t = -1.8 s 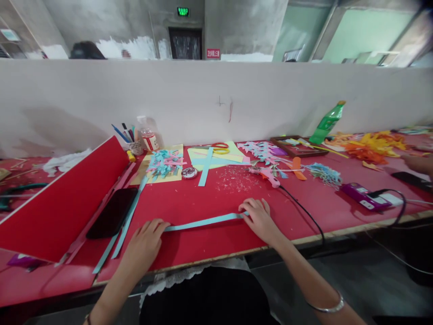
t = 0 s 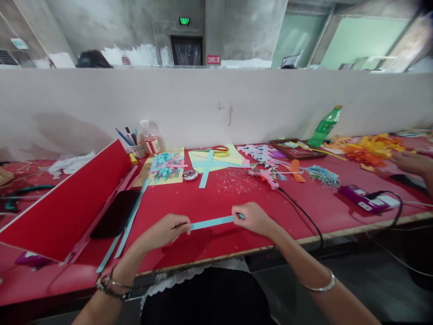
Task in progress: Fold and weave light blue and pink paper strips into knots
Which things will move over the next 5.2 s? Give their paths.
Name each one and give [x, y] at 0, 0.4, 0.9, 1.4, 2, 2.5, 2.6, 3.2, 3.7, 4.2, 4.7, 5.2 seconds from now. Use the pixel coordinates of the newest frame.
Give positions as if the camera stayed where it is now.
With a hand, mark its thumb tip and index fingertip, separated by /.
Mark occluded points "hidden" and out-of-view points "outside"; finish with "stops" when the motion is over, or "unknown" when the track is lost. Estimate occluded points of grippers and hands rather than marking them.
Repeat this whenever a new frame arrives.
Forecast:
light blue paper strip: [205, 224] [201, 225] [205, 223] [197, 221] [208, 219] [180, 215] [186, 216] [203, 216] [213, 196] [189, 192] [205, 225] [206, 228]
left hand: [192, 224]/[188, 236] [190, 225]/[186, 236] [201, 227]/[201, 227] [177, 223]/[176, 226] [209, 220]/[201, 228] [182, 217]/[176, 226] [185, 218]/[181, 226] [200, 213]/[198, 214] [162, 201]/[162, 204] [205, 194]/[212, 191] [210, 202]/[215, 197] [201, 182]/[208, 189]
right hand: [236, 219]/[238, 222] [249, 202]/[246, 204] [208, 224]/[209, 228] [223, 213]/[227, 220] [217, 216]/[216, 220] [249, 202]/[250, 206] [247, 199]/[244, 199] [208, 213]/[210, 216] [240, 195]/[241, 202] [210, 205]/[212, 214] [207, 176]/[214, 176] [204, 181]/[206, 183]

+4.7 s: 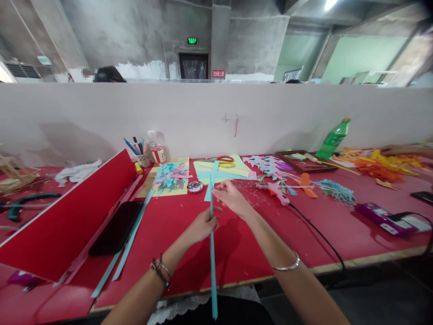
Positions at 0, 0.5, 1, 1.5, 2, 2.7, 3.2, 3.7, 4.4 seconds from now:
light blue paper strip: [212, 244] [212, 247] [202, 247] [212, 249] [235, 246] [225, 246] [226, 238] [222, 237] [204, 208]
left hand: [218, 217]/[222, 211] [208, 195]/[214, 202] [207, 193]/[211, 196] [207, 195]/[207, 197] [204, 195]/[201, 200] [206, 198]/[207, 202] [204, 196]/[202, 205] [208, 199]/[209, 204] [190, 188]/[189, 196]
right hand: [215, 190]/[222, 190] [211, 194]/[213, 196] [209, 200]/[214, 199] [205, 202]/[210, 203] [206, 203]/[211, 202] [207, 203]/[206, 208] [207, 207]/[207, 212] [206, 204]/[205, 209] [206, 210]/[207, 214]

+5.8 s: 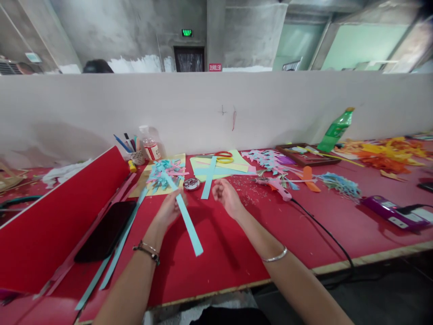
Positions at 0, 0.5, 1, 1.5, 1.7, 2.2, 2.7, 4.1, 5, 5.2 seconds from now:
light blue paper strip: [182, 206] [217, 243] [210, 243] [211, 244] [216, 244] [213, 243] [218, 248] [207, 253] stops
left hand: [183, 189]/[176, 200] [220, 212]/[220, 216] [211, 200]/[217, 205] [212, 202]/[217, 207] [212, 201]/[214, 208] [201, 193]/[203, 195] [206, 199]/[205, 204] [204, 197]/[203, 205] [202, 195]/[205, 205] [201, 194]/[203, 205]
right hand: [220, 183]/[216, 188] [210, 191]/[212, 188] [209, 190]/[213, 189] [211, 188]/[213, 192] [211, 188]/[213, 192] [203, 198]/[203, 199] [206, 194]/[208, 200] [203, 198]/[207, 207] stops

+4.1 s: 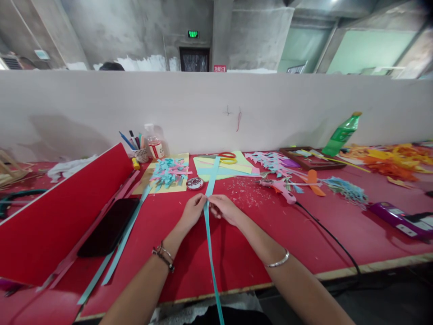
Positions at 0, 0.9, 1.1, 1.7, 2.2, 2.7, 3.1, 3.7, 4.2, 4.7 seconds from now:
light blue paper strip: [210, 253] [212, 253] [213, 252] [213, 252] [206, 250] [210, 247] [214, 244] [213, 243] [209, 238] [213, 239]

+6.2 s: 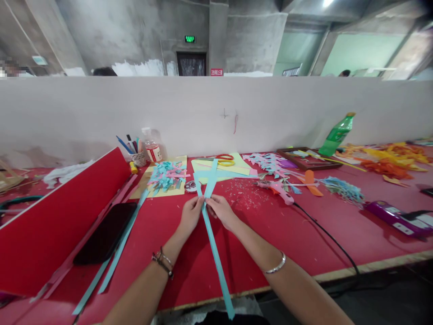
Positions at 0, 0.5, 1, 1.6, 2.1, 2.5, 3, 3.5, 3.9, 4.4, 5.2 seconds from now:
light blue paper strip: [210, 232] [203, 232] [199, 233] [206, 230] [205, 225] [206, 224] [208, 221] [205, 218] [205, 217] [206, 217] [204, 213]

